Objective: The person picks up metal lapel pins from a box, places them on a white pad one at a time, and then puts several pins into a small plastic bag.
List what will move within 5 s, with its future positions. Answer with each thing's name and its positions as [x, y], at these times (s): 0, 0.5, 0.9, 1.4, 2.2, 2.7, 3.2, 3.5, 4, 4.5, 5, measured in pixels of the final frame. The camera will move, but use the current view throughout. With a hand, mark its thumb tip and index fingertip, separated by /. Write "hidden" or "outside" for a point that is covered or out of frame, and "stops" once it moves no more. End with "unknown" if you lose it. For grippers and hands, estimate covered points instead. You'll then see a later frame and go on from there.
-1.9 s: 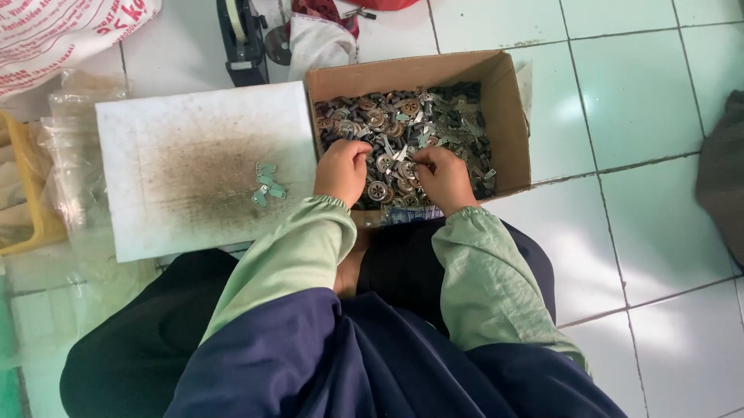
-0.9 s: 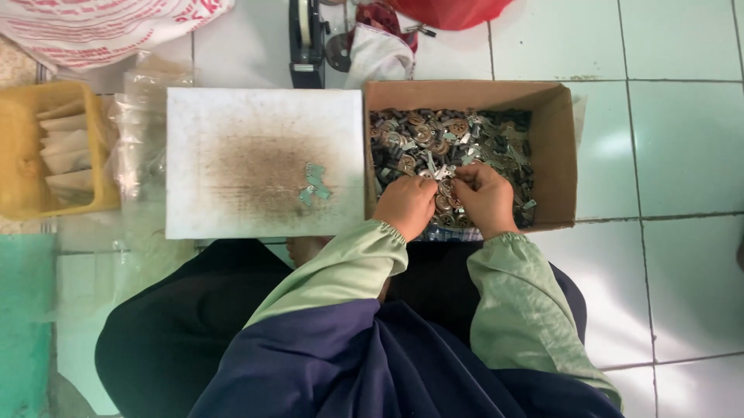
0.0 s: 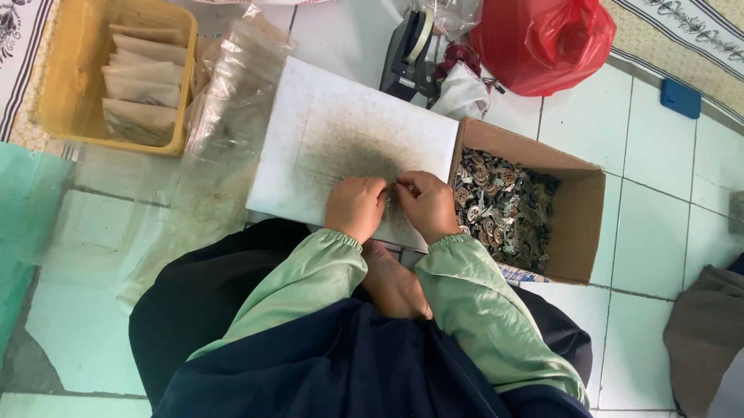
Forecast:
left hand: [382, 194]/[382, 184] [385, 196]/[386, 186] [442, 255]/[446, 250] [489, 253]/[488, 250] [466, 252]/[466, 244] [461, 252]/[462, 242] [462, 252]/[463, 244] [467, 253]/[465, 244] [472, 248]/[473, 239] [473, 244]/[469, 242] [471, 248]/[469, 246]
right hand: [401, 188]/[401, 178] [405, 191]/[404, 183] [484, 252]/[483, 242] [532, 239]/[527, 229] [499, 257]/[493, 253] [524, 244]/[516, 234] [516, 236]/[506, 231] [516, 238]/[507, 234] [493, 250]/[486, 247] [516, 235]/[507, 227] [498, 239]/[486, 237]

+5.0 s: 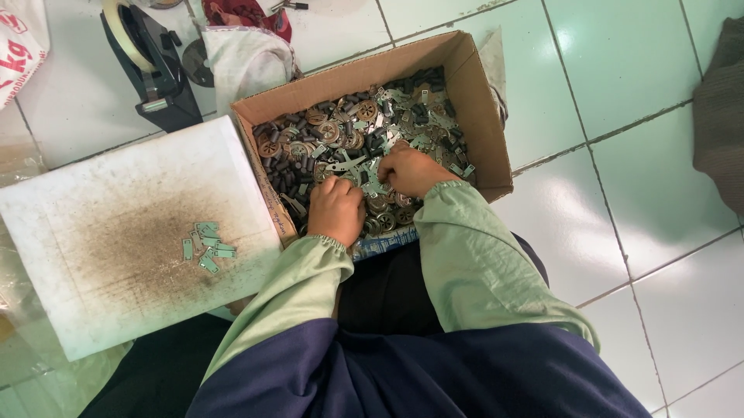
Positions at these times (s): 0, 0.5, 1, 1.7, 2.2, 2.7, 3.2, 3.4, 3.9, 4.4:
metal lapel pin: hidden hidden [378, 186] [261, 223] [227, 212] [232, 237] hidden hidden hidden hidden
left hand: [361, 201]/[357, 199] [359, 204]/[357, 201] [365, 217]/[363, 218] [218, 248]/[216, 247] [228, 234]/[220, 233] [225, 253]/[218, 243] [362, 235]/[363, 227] [385, 211]/[385, 204] [397, 196]/[395, 170] [392, 197]/[391, 191]
right hand: [391, 172]/[381, 175] [376, 189]/[366, 178] [387, 186]/[384, 186] [277, 222]/[267, 214] [238, 219]/[225, 206] [248, 233]/[233, 232] [453, 161]/[446, 145] [447, 154]/[440, 140] [425, 172]/[424, 162] [429, 171]/[423, 168]

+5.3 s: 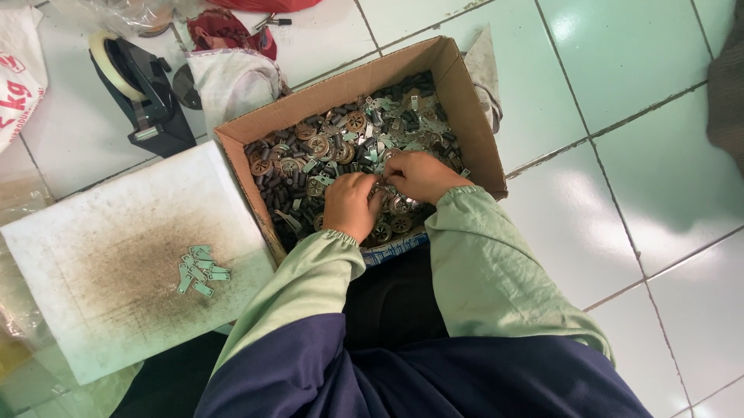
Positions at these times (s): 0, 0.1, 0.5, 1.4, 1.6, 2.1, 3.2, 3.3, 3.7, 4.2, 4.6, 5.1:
metal lapel pin: hidden hidden hidden [380, 161] [364, 178] [219, 226] hidden hidden hidden hidden hidden hidden
left hand: [379, 191]/[377, 182] [373, 189]/[372, 183] [367, 188]/[365, 184] [353, 220]/[352, 219] [326, 241]/[325, 242] [165, 256]/[159, 256] [176, 250]/[172, 244] [169, 256]/[165, 248] [297, 228]/[301, 222] [375, 193]/[373, 168] [361, 204]/[359, 195] [347, 192]/[347, 194]
right hand: [394, 176]/[387, 179] [388, 180]/[383, 182] [384, 160]/[381, 148] [387, 167]/[388, 162] [374, 184]/[373, 179] [230, 225]/[226, 222] [236, 233]/[228, 228] [305, 199]/[295, 197] [407, 138]/[403, 133] [395, 158]/[382, 156] [394, 165]/[391, 164] [380, 168]/[374, 164]

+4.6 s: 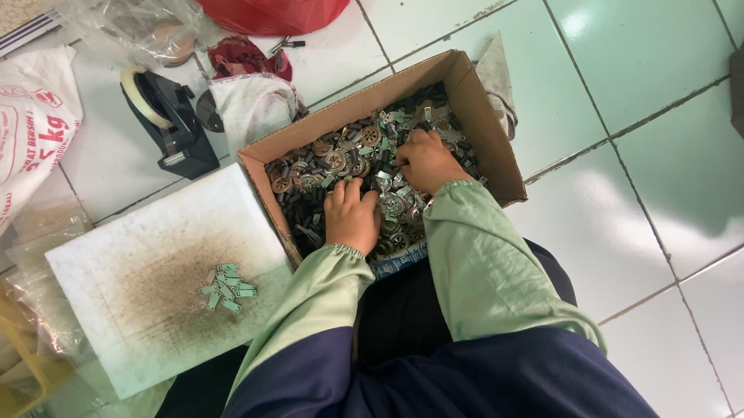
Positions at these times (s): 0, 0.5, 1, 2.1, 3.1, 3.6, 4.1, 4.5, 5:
metal lapel pin: hidden [367, 192] [370, 203] [209, 228] hidden hidden hidden hidden hidden
metal lapel pin: hidden hidden [388, 166] [244, 215] hidden hidden hidden hidden hidden
left hand: [376, 207]/[374, 198] [362, 196]/[362, 198] [371, 211]/[368, 209] [224, 241]/[220, 241] [309, 237]/[306, 229] [364, 206]/[357, 187] [354, 202]/[355, 192] [345, 196]/[344, 195] [347, 194]/[347, 195]
right hand: [406, 167]/[402, 167] [392, 170]/[386, 168] [391, 171]/[394, 168] [256, 218]/[250, 210] [350, 194]/[343, 188] [373, 166]/[377, 157] [373, 164]/[372, 162] [360, 187]/[353, 184] [369, 181]/[367, 165]

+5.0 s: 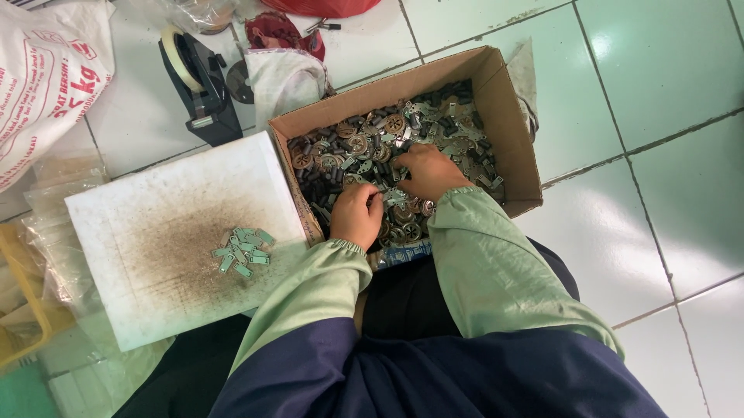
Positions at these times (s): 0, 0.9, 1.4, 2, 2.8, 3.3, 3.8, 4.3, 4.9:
metal lapel pin: [382, 193] [307, 252] [219, 203] hidden hidden hidden hidden hidden hidden
metal lapel pin: hidden [345, 211] [251, 179] hidden hidden hidden hidden hidden hidden
metal lapel pin: hidden hidden hidden hidden hidden hidden hidden [393, 179] [318, 217]
left hand: [377, 194]/[376, 194] [304, 256]/[303, 255] [214, 209]/[215, 210] [224, 203]/[211, 190] [380, 209]/[380, 195] [388, 192]/[389, 180] [388, 196]/[390, 186] [383, 188]/[387, 182] [313, 222]/[309, 222]
right hand: [400, 183]/[398, 167] [354, 214]/[347, 207] [260, 176]/[254, 171] [259, 184]/[249, 176] [451, 132]/[442, 125] [416, 159]/[413, 151] [420, 164]/[421, 160] [404, 187]/[403, 181] [354, 198]/[347, 183]

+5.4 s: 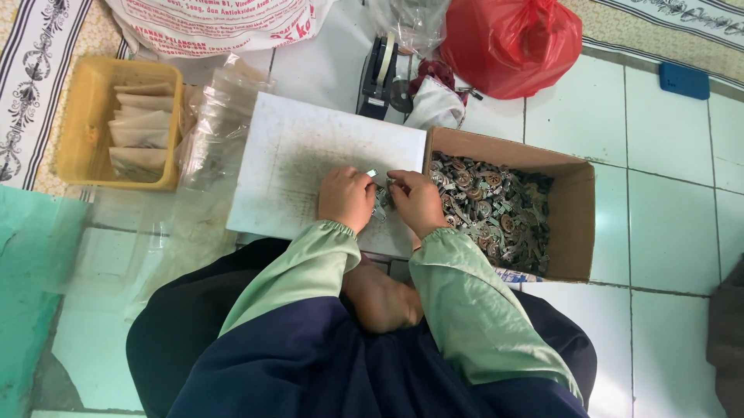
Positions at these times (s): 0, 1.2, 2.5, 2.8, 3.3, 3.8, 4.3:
small clear plastic bag: hidden hidden [218, 247] [223, 241] [208, 219] [344, 218] [371, 262]
left hand: [372, 187]/[368, 185] [353, 245]/[348, 249] [209, 235]/[209, 232] [178, 235]/[183, 225] [215, 237]/[218, 229] [348, 252]/[362, 244] [400, 297]/[399, 288]
right hand: [396, 190]/[390, 175] [379, 238]/[367, 234] [233, 223]/[243, 207] [235, 217]/[246, 209] [283, 201]/[281, 197] [410, 282]/[423, 288] [476, 307]/[482, 309]

